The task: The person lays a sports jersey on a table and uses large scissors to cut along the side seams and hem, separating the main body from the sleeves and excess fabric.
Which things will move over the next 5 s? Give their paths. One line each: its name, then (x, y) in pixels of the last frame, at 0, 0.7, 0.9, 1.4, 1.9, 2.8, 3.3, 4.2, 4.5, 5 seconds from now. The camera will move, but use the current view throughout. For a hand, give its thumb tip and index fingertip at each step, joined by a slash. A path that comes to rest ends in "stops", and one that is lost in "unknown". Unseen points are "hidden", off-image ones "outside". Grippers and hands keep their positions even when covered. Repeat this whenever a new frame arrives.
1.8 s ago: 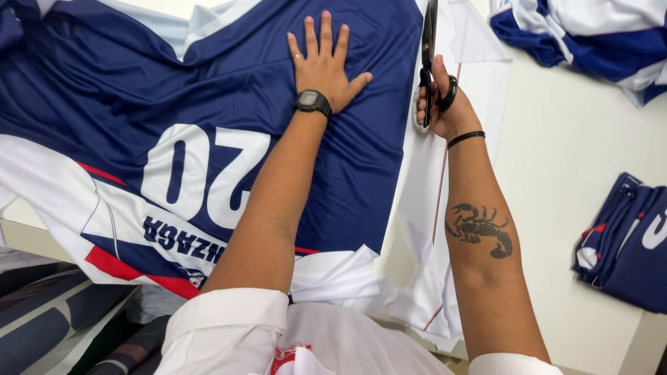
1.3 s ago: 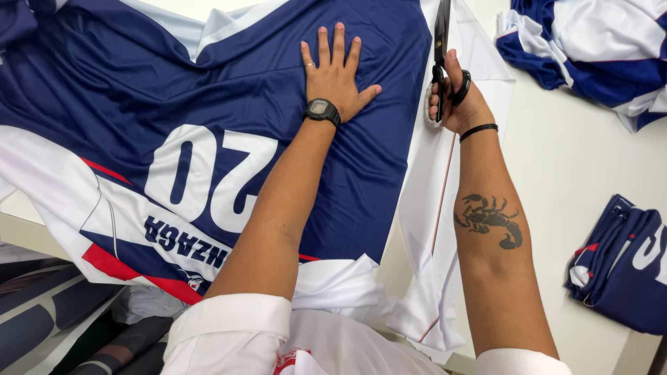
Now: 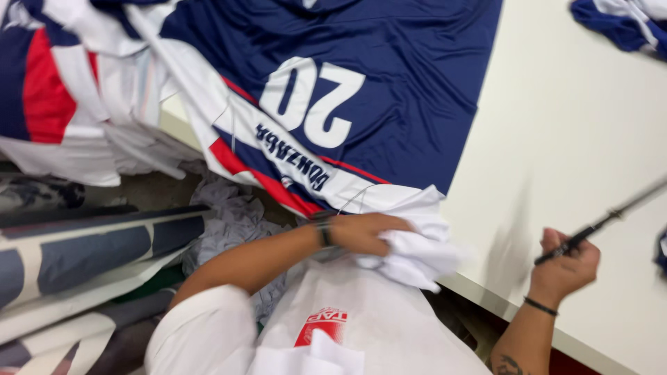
large black-handled scissors: (596, 225) (487, 137) (588, 184) outside (539, 123) (555, 174) (544, 202) (438, 286) (421, 315) (405, 296)
navy number 20 sports jersey: (328, 78) (369, 106) (463, 128) (575, 231) (474, 96) (474, 139) (486, 128) (473, 133) (470, 150) (470, 150)
rounded white fabric offcut: (401, 203) (413, 260) (448, 273) (483, 308) (366, 57) (344, 143) (358, 166) (372, 200) (388, 202) (388, 202)
left hand: (380, 254)/(407, 242) (313, 179)/(304, 161) (354, 154)/(344, 129) (446, 182)/(463, 138) unknown
right hand: (552, 230)/(570, 239) (479, 173)/(512, 155) (550, 210)/(591, 204) (615, 318)/(652, 333) (499, 157)/(544, 154) (518, 212)/(555, 210) (511, 234)/(547, 234) (434, 322)/(420, 315) (409, 349)/(397, 343) (393, 318)/(380, 319)

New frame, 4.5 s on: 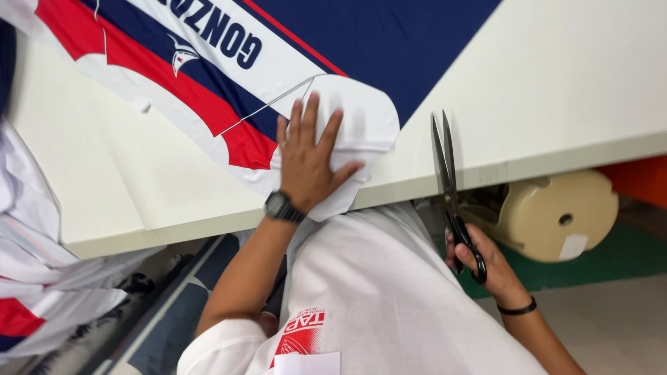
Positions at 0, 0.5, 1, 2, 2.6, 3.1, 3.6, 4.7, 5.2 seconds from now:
large black-handled scissors: (451, 204) (425, 198) (417, 192) (437, 185) (441, 170) (436, 165) (453, 160) (491, 99) (499, 90)
left hand: (358, 165)/(337, 112) (392, 139)/(382, 88) (389, 137)/(377, 88) (385, 134)/(368, 81) (386, 126)/(349, 77) (385, 126)/(348, 78) (390, 127)/(351, 78) (410, 97)/(358, 63) (414, 93)/(363, 57)
right hand: (455, 247)/(447, 240) (424, 230)/(418, 232) (413, 219)/(414, 230) (433, 215)/(442, 223) (447, 201)/(453, 210) (440, 193)/(449, 202) (455, 192)/(473, 196) (519, 128)/(530, 131) (521, 119)/(541, 117)

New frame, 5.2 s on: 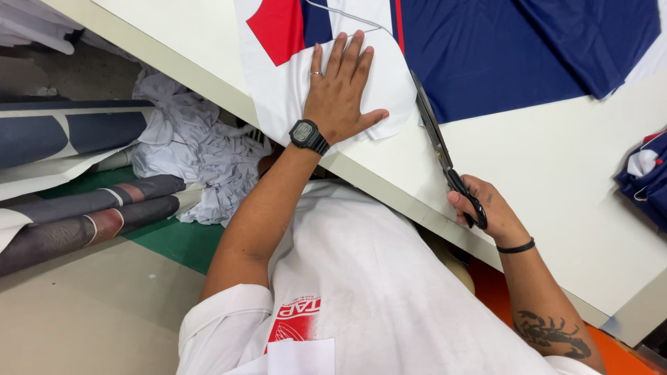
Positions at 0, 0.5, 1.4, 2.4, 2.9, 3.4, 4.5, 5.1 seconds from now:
large black-handled scissors: (444, 160) (445, 165) (439, 142) (443, 123) (455, 117) (457, 110) (468, 97) (472, 96)
right hand: (445, 193)/(455, 202) (443, 195)/(454, 203) (442, 173)/(451, 186) (451, 152)/(461, 165) (466, 145)/(477, 157) (469, 141)/(484, 150) (486, 127)/(504, 133) (513, 115)/(513, 130)

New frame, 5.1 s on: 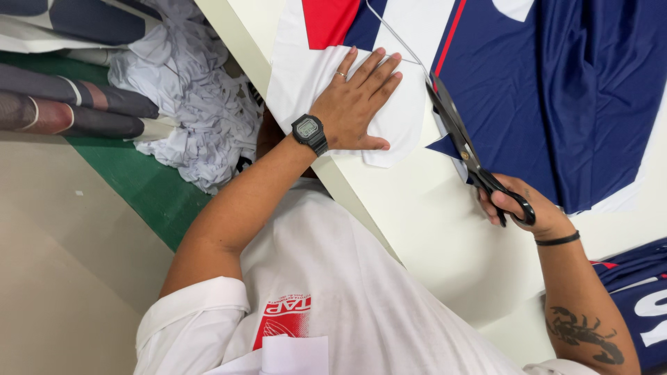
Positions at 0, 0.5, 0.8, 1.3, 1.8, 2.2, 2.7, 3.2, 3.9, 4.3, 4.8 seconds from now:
large black-handled scissors: (469, 157) outside (521, 147) (538, 219) (384, 203) (385, 187) (375, 170) (373, 167) (371, 152) (371, 135) (372, 143)
navy number 20 sports jersey: (526, 75) outside (507, 41) (500, 127) (454, 132) stops
rounded white fabric offcut: (349, 102) (329, 90) outside outside (302, 46) stops
left hand: (388, 144)/(395, 71) outside outside (387, 7)/outside (310, 103)/(283, 46) (315, 126)/(290, 54) (314, 123)/(287, 50) (315, 122)/(286, 49) (340, 90)/(299, 10) stops
right hand: (495, 195)/(487, 202) (553, 53)/(614, 35) (483, 167)/(534, 170) (471, 226)/(521, 236) (385, 250)/(384, 238) (382, 226)/(383, 224) (370, 207)/(372, 212) (364, 201)/(368, 210) (370, 188)/(372, 202) (367, 174)/(371, 190) (366, 176)/(374, 193)

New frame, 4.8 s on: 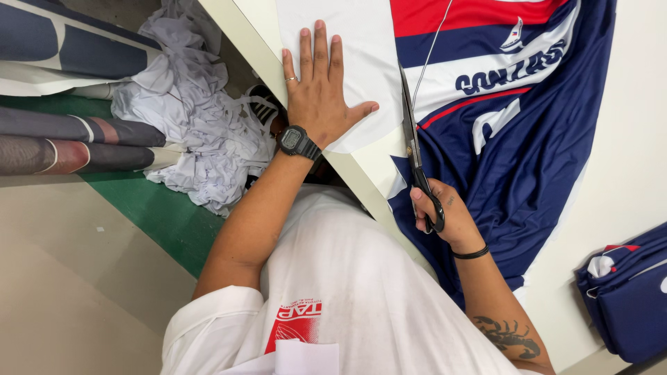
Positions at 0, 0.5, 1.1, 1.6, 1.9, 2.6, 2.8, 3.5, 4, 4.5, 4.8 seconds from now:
large black-handled scissors: (413, 153) (411, 128) (407, 104) (404, 99) (405, 86) (405, 73) (404, 52) (429, 102) (490, 215) (456, 230) (345, 239)
navy number 20 sports jersey: (502, 133) (502, 133) (502, 133) (502, 133) (502, 133) (502, 133) (502, 133) (502, 133) (490, 156) (562, 174) (507, 175)
rounded white fabric offcut: (342, 68) (342, 68) (342, 68) (342, 68) (342, 68) (342, 68) (342, 68) (269, 70) hidden hidden hidden
left hand: (378, 106)/(333, 37) (377, 107)/(334, 36) (375, 107)/(333, 36) (374, 106)/(332, 36) (374, 107)/(333, 37) (375, 105)/(334, 35) (375, 104)/(336, 32) (277, 86)/(267, 76) (341, 86)/(340, 57) (333, 124)/(342, 100) (320, 147)/(333, 131)
right hand: (411, 187)/(418, 203) (414, 160)/(417, 182) (414, 133)/(411, 159) (413, 127)/(410, 150) (417, 111)/(408, 137) (418, 98)/(408, 125) (419, 74)/(409, 106) (416, 143)/(432, 143) (479, 234)/(515, 220) (425, 259)/(433, 250) (335, 280)/(332, 273)

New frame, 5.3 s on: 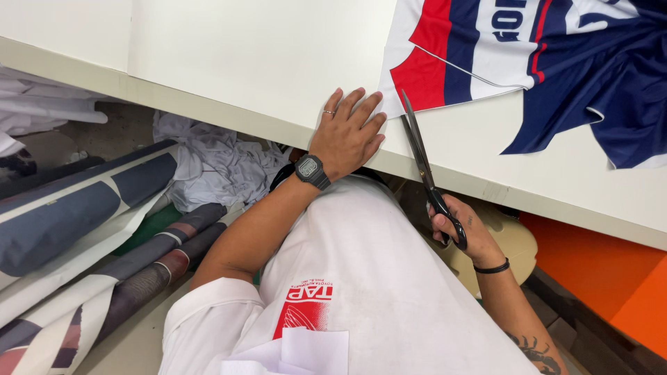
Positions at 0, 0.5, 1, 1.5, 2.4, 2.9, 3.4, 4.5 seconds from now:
large black-handled scissors: (426, 175) (425, 174) (421, 173) (415, 157) (417, 156) (415, 152) (403, 135) (507, 157)
navy number 20 sports jersey: (568, 52) (568, 52) (568, 52) (568, 52) (568, 52) (568, 52) (568, 52) (569, 5)
left hand: (380, 137)/(382, 116) (380, 136)/(381, 114) (379, 135)/(379, 113) (380, 135)/(380, 114) (380, 135)/(380, 114) (380, 136)/(380, 115) (369, 130)/(368, 112) (366, 78)/(380, 44)
right hand: (435, 218)/(432, 217) (429, 211)/(434, 216) (422, 212)/(430, 220) (420, 189)/(424, 202) (414, 189)/(425, 200) (419, 182)/(422, 196) (410, 166)/(416, 183) (461, 192)/(474, 191)

